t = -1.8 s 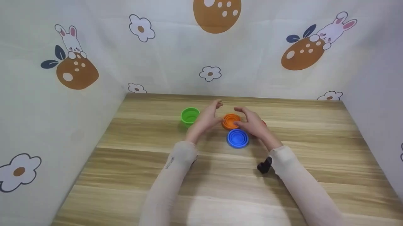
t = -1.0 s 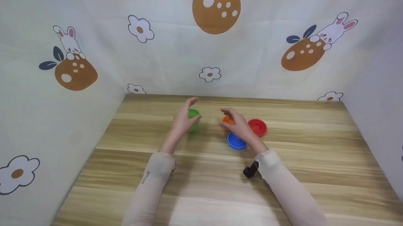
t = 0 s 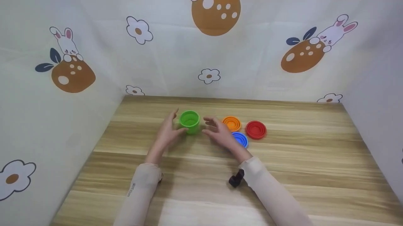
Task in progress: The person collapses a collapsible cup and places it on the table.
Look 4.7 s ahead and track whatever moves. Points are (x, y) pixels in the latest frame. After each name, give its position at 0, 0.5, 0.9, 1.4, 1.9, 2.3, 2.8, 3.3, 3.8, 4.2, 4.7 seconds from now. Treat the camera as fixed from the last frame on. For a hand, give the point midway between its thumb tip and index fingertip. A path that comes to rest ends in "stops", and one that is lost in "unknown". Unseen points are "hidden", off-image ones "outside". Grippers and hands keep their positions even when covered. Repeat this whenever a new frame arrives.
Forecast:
green collapsible cup: (190, 122) (190, 122) (192, 122) (198, 119) (207, 122) (215, 128) (221, 131) (225, 137) (229, 139) (230, 136) (228, 133)
left hand: (180, 120) (180, 124) (183, 122) (190, 119) (201, 120) (208, 123) (213, 127) (219, 135) (220, 135) (219, 132) (217, 130)
right hand: (201, 126) (196, 129) (197, 129) (204, 127) (215, 123) (217, 127) (224, 127) (227, 133) (230, 133) stops

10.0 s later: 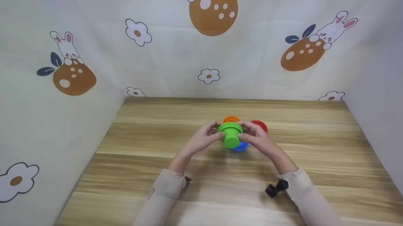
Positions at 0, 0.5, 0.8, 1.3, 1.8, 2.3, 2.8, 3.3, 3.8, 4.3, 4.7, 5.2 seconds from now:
green collapsible cup: (230, 134) (230, 136) (230, 135) (231, 133) (231, 131) (231, 130) (229, 132) (227, 129) (226, 130) (230, 125) (228, 127) (224, 124)
left hand: (223, 134) (224, 134) (223, 134) (223, 131) (223, 132) (225, 130) (224, 132) (222, 130) (221, 133) (219, 126) (219, 129) (214, 126)
right hand: (232, 132) (231, 135) (231, 134) (233, 131) (234, 132) (232, 130) (230, 133) (231, 130) (232, 128) (237, 125) (235, 127) (231, 125)

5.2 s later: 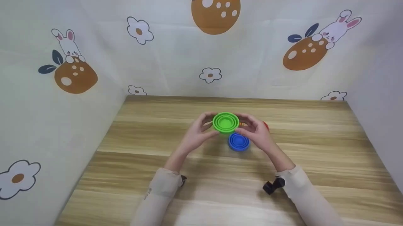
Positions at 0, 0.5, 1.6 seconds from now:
green collapsible cup: (225, 123) (217, 117) (209, 134)
left hand: (215, 125) (208, 120) (200, 135)
right hand: (233, 124) (226, 121) (217, 132)

